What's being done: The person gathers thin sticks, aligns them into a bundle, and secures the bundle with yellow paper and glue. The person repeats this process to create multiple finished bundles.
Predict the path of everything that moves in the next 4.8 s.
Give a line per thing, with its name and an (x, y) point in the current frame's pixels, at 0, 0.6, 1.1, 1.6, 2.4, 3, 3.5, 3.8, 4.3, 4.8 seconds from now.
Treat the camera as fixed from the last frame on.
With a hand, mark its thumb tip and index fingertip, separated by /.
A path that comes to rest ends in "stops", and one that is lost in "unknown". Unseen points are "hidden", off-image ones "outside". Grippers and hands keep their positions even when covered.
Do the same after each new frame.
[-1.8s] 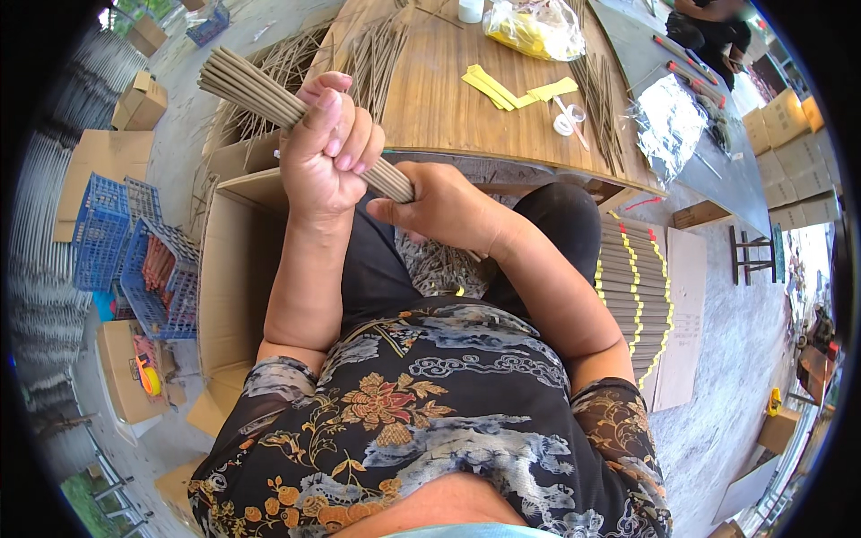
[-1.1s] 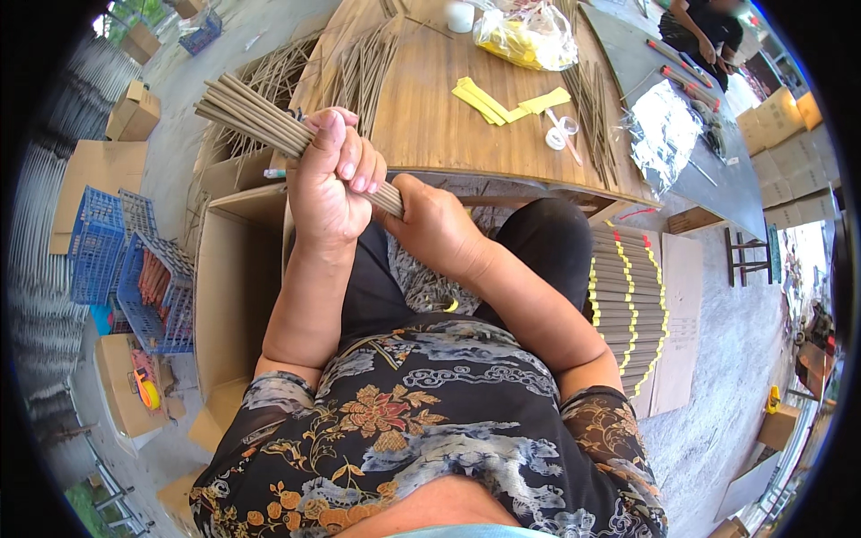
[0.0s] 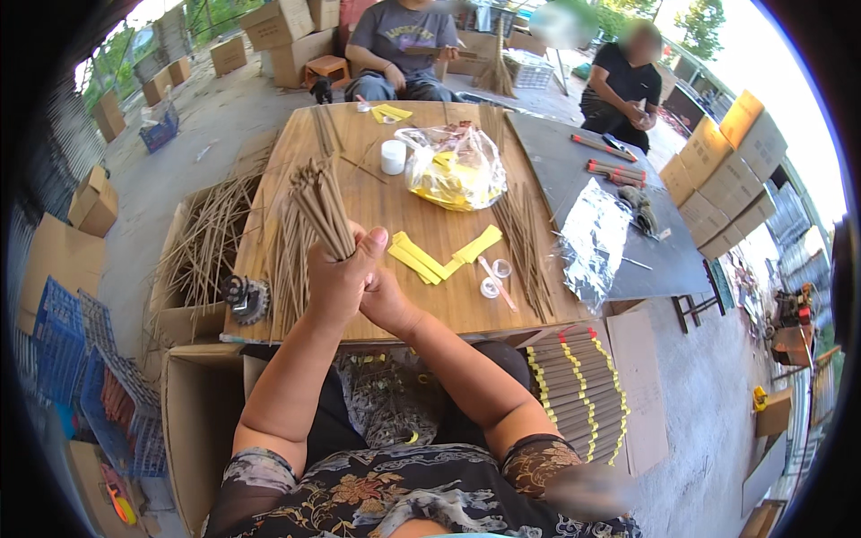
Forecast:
bundle of thin brown sticks: (342, 245) (340, 241) (342, 244) (362, 234) (340, 263) (352, 322) (356, 336) (356, 338) (385, 352) (395, 336)
single thin brown stick: hidden hidden hidden hidden hidden hidden (327, 366) (289, 353) (167, 297) (116, 265)
left hand: (377, 232)/(366, 254) (378, 225)/(369, 246) (376, 229)/(364, 252) (388, 221)/(376, 241) (365, 252)/(358, 268) (272, 310)/(235, 287) (272, 316)/(272, 313) (219, 304)/(223, 300) (36, 275)/(43, 277) (121, 257)/(114, 256)
right hand: (339, 293)/(335, 276) (341, 285)/(340, 276) (345, 289)/(341, 276) (347, 279)/(348, 269) (359, 322)/(364, 315) (387, 383)/(399, 380) (390, 390)/(404, 387) (389, 395)/(398, 389) (400, 394)/(414, 393) (407, 380)/(420, 383)

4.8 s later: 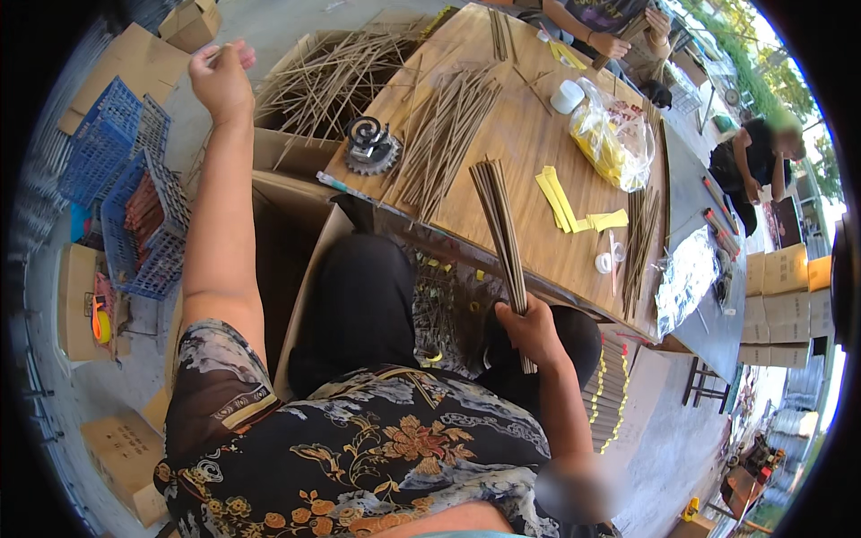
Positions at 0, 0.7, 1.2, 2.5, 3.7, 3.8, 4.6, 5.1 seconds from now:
bundle of thin brown sticks: (509, 258) (531, 260) (532, 261) (545, 243) stops
left hand: (235, 47)/(223, 44) (432, 150)/(418, 152) (428, 146)/(419, 152) (455, 165)/(443, 161) (421, 141)/(417, 139) stops
right hand: (499, 306)/(507, 315) (505, 300)/(513, 312) (505, 299)/(515, 315) (518, 266)/(527, 280) stops

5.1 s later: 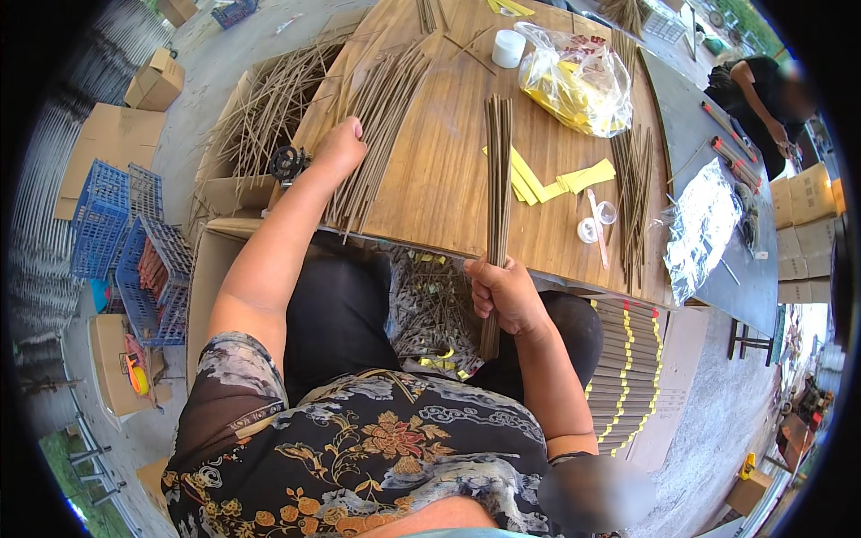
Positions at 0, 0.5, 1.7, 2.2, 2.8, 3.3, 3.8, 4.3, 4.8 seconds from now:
bundle of thin brown sticks: (498, 222) (496, 222) (499, 223) (498, 224) (498, 233) (497, 223) (496, 226) (467, 229) (466, 237)
a few thin brown sticks: hidden hidden hidden (428, 182) (488, 246) (484, 242) (482, 261) hidden hidden
left hand: (363, 141)/(358, 141) (376, 147)/(365, 150) (375, 149)/(370, 153) (425, 193)/(419, 200) (493, 251)/(491, 264) (494, 257)/(492, 267) (462, 186)/(468, 211) (474, 182)/(471, 168) (483, 174)/(489, 182)
right hand: (470, 263)/(485, 275) (469, 263)/(484, 275) (470, 254)/(483, 265) (474, 229)/(481, 253) (502, 217)/(481, 255) (484, 224)/(471, 255) (482, 234)/(477, 265) (450, 255)/(454, 275) (448, 281)/(449, 292)

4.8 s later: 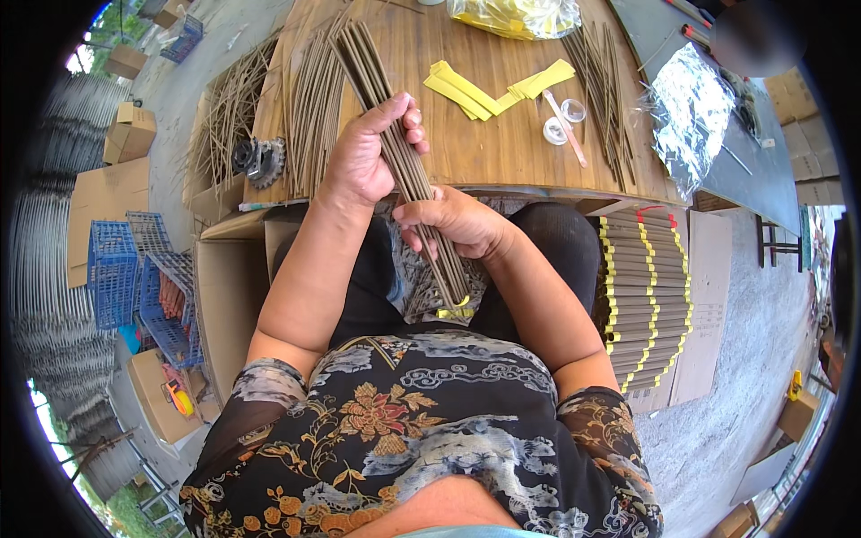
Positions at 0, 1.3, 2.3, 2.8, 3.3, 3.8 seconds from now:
bundle of thin brown sticks: (405, 164) (343, 54) (332, 252) (343, 83) (358, 68) (331, 76)
left hand: (400, 99)/(414, 105) (362, 33)/(353, 14) (241, 161)/(281, 197) (364, 52)/(349, 73) (379, 37)/(365, 53) (369, 33)/(357, 60)
right hand: (400, 213)/(407, 225) (347, 127)/(354, 107) (370, 309)/(392, 303) (338, 143)/(339, 109) (353, 121)/(351, 90) (404, 90)/(376, 52)

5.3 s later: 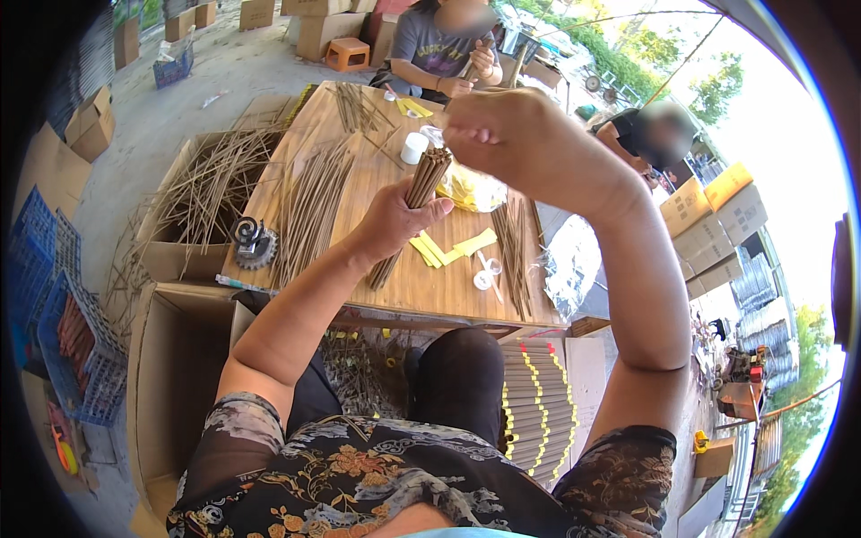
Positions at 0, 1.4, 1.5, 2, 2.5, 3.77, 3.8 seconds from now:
bundle of thin brown sticks: (410, 215) (396, 299) (398, 309) (387, 304) (385, 315) (368, 298) (367, 298)
left hand: (451, 204)/(431, 214) (385, 199)/(395, 218) (390, 212)/(398, 232) (395, 220)/(385, 243) (389, 223)/(383, 254) (375, 227)/(372, 252) (374, 228)/(372, 252)
right hand: (455, 147)/(475, 138) (382, 337)/(393, 340) (388, 341)/(398, 349) (375, 344)/(381, 345) (368, 349)/(383, 356) (359, 347)/(377, 349) (360, 345)/(378, 347)

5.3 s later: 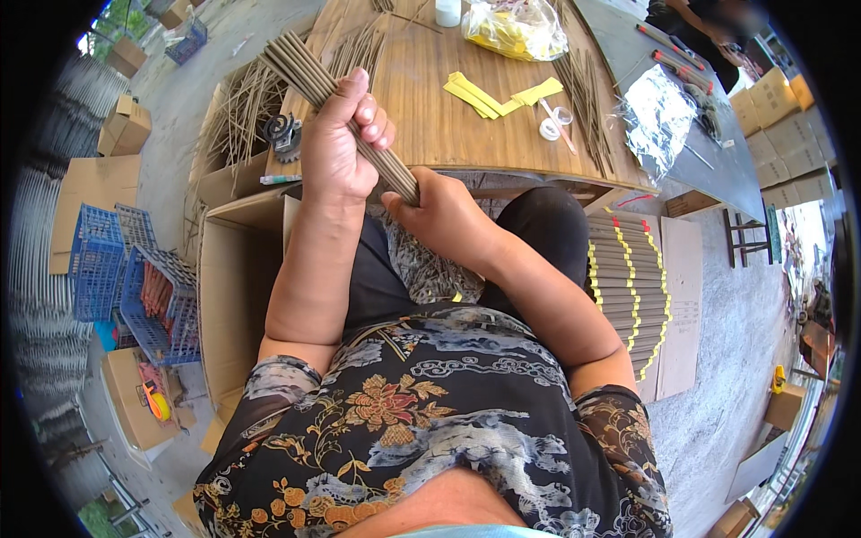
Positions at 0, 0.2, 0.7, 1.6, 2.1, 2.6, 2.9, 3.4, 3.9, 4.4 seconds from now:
bundle of thin brown sticks: (374, 151) (369, 155) (369, 159) (331, 148) (307, 153) (250, 161) (286, 153) (321, 143) (378, 55) (419, 64)
left hand: (356, 73)/(354, 99) (353, 77)/(350, 98) (337, 69)/(336, 101) (307, 91)/(322, 122) (273, 104)/(287, 123) (201, 132)/(211, 137) (251, 112)/(260, 114) (305, 92)/(314, 104) outside/(421, 4) (454, 47)/(445, 55)
right hand: (386, 204)/(410, 202) (388, 210)/(410, 208) (385, 216)/(401, 216) (401, 191)/(413, 185) (396, 189)/(407, 184) (461, 169)/(469, 170) (390, 108)/(400, 121) (359, 193)/(385, 188) (383, 126)/(391, 112) (410, 112)/(409, 98)

